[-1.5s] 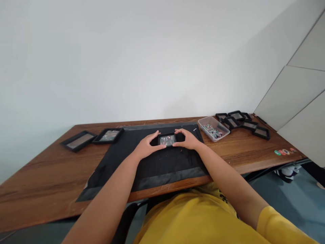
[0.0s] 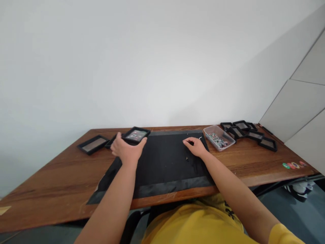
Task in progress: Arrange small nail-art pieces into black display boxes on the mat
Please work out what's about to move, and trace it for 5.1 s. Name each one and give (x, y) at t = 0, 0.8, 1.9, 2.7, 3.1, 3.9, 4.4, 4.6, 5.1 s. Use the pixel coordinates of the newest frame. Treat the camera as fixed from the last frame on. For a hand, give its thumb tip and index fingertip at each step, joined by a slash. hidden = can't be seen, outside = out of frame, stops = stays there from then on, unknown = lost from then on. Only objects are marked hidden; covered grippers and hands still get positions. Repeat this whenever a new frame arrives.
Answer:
black display box filled with nails: (136, 136) (118, 139) stops
left hand: (145, 137)/(121, 130) (128, 138)/(103, 138) (149, 136)/(123, 125) (145, 135)/(135, 132) (149, 137)/(141, 132) (155, 139)/(152, 139) (154, 138)/(153, 138) (148, 133)/(154, 138) (144, 131)/(154, 138)
right hand: (183, 142)/(182, 142) (182, 146)/(179, 135) (184, 142)/(186, 136) (180, 147)/(180, 137) (181, 148)/(181, 141) (196, 131)/(198, 143) (237, 128)/(244, 126) (233, 131)/(245, 129) (230, 133)/(242, 129)

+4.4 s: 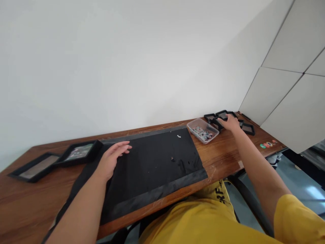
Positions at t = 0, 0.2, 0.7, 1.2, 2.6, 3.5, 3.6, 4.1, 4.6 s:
black hinged display box: (221, 123) (221, 123) (220, 123) (212, 110) (140, 157) (137, 164) (137, 164) (142, 150) (143, 146)
left hand: (130, 143)/(130, 142) (120, 139)/(130, 142) (113, 137)/(130, 143) (108, 137)/(132, 143) (130, 158)/(156, 149) (127, 170)/(155, 151) (127, 170)/(153, 151) (142, 161)/(144, 144) (153, 156)/(134, 139)
right hand: (220, 118)/(226, 115) (217, 121)/(227, 117) (214, 123)/(225, 118) (207, 118)/(216, 102) (143, 171)/(132, 145) (143, 175)/(127, 152) (143, 173)/(128, 152) (147, 157)/(142, 146) (139, 154)/(155, 150)

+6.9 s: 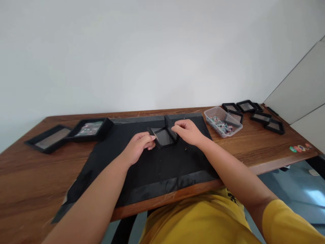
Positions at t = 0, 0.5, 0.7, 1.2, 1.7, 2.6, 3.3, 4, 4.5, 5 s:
green press-on nail: hidden hidden hidden hidden hidden hidden hidden hidden (202, 106) (170, 129)
left hand: (157, 135)/(143, 143) (149, 137)/(148, 136) (150, 137)/(150, 135) (148, 127)/(149, 124) (162, 134)/(159, 130) (157, 133)/(156, 124) (158, 133)/(156, 131) (156, 133)/(154, 129) (154, 133)/(144, 118) (167, 138)/(148, 116)
right hand: (172, 127)/(182, 131) (180, 121)/(185, 128) (182, 121)/(187, 128) (185, 134)/(189, 141) (182, 146)/(188, 153) (212, 124)/(211, 118) (213, 124)/(210, 122) (215, 114)/(214, 113) (199, 109)/(202, 109) (167, 134)/(172, 130)

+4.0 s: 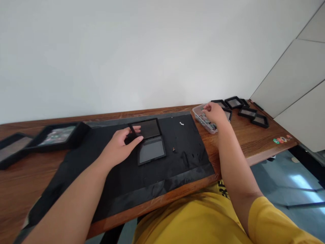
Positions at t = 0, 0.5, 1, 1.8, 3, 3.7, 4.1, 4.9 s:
green press-on nail: hidden (188, 104) (154, 129) (149, 135) (148, 135) (141, 153) stops
gray-beige press-on nail: hidden hidden (155, 136) hidden (154, 141) (141, 138) (150, 142) (152, 147)
left hand: (141, 135)/(140, 131) (140, 135)/(127, 120) (152, 139)/(128, 118) (151, 140)/(149, 130) (152, 138)/(149, 134) (139, 135)/(138, 134) (147, 142)/(148, 143) (147, 149)/(150, 149)
right hand: (204, 111)/(203, 110) (186, 107)/(190, 106) (151, 136)/(158, 130) (144, 141)/(152, 137) (144, 139)/(152, 137) (160, 135)/(160, 136) (159, 138)/(158, 140) (161, 144)/(161, 146)

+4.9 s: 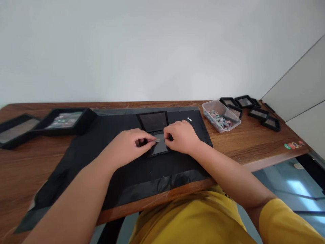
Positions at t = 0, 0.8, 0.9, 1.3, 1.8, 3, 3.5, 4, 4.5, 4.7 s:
green press-on nail: (149, 146) (149, 146) (149, 146) (149, 146) (149, 146) (149, 146) (157, 140) (163, 136) stops
pink press-on nail: (137, 146) (137, 146) (137, 146) (137, 146) (137, 146) hidden hidden hidden (152, 133) (154, 135)
left hand: (153, 142)/(155, 142) (156, 140)/(151, 144) (157, 140)/(151, 144) (158, 141)/(154, 145) (141, 149)/(137, 140) (141, 144)/(135, 145) (141, 142)/(137, 144) (151, 137)/(149, 137) (149, 131)/(155, 131) (152, 133)/(156, 129)
right hand: (167, 138)/(167, 140) (169, 137)/(168, 140) (168, 138)/(168, 141) (165, 141)/(165, 142) (160, 140)/(159, 135) (151, 144)/(148, 137) (148, 145)/(151, 144) (157, 127)/(158, 132) (162, 124)/(164, 130) (163, 123)/(164, 129)

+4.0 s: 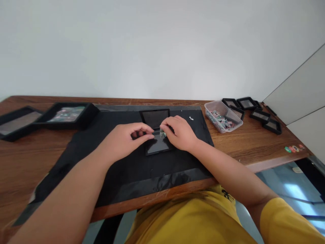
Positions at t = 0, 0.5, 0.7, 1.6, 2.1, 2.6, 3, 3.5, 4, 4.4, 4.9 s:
pink press-on nail: hidden (154, 131) (156, 133) (154, 137) stops
dark green press-on nail: hidden (166, 127) (166, 127) (168, 129) (168, 130) (168, 132) (168, 133) (169, 132) (170, 131) (169, 131) (170, 134)
left hand: (153, 135)/(151, 135) (151, 128)/(157, 129) (154, 131)/(158, 127) (155, 138)/(154, 136) (152, 134)/(154, 136) (156, 137)/(151, 137) (154, 135)/(156, 137) (155, 137)/(155, 133) stops
right hand: (159, 125)/(160, 131) (164, 122)/(166, 128) (165, 122)/(166, 127) (168, 124)/(169, 130) (168, 126)/(168, 130) (167, 128)/(168, 132) (169, 128)/(169, 130) (170, 135)/(168, 131) (177, 131)/(165, 130) (173, 132)/(168, 130) (176, 130)/(167, 132)

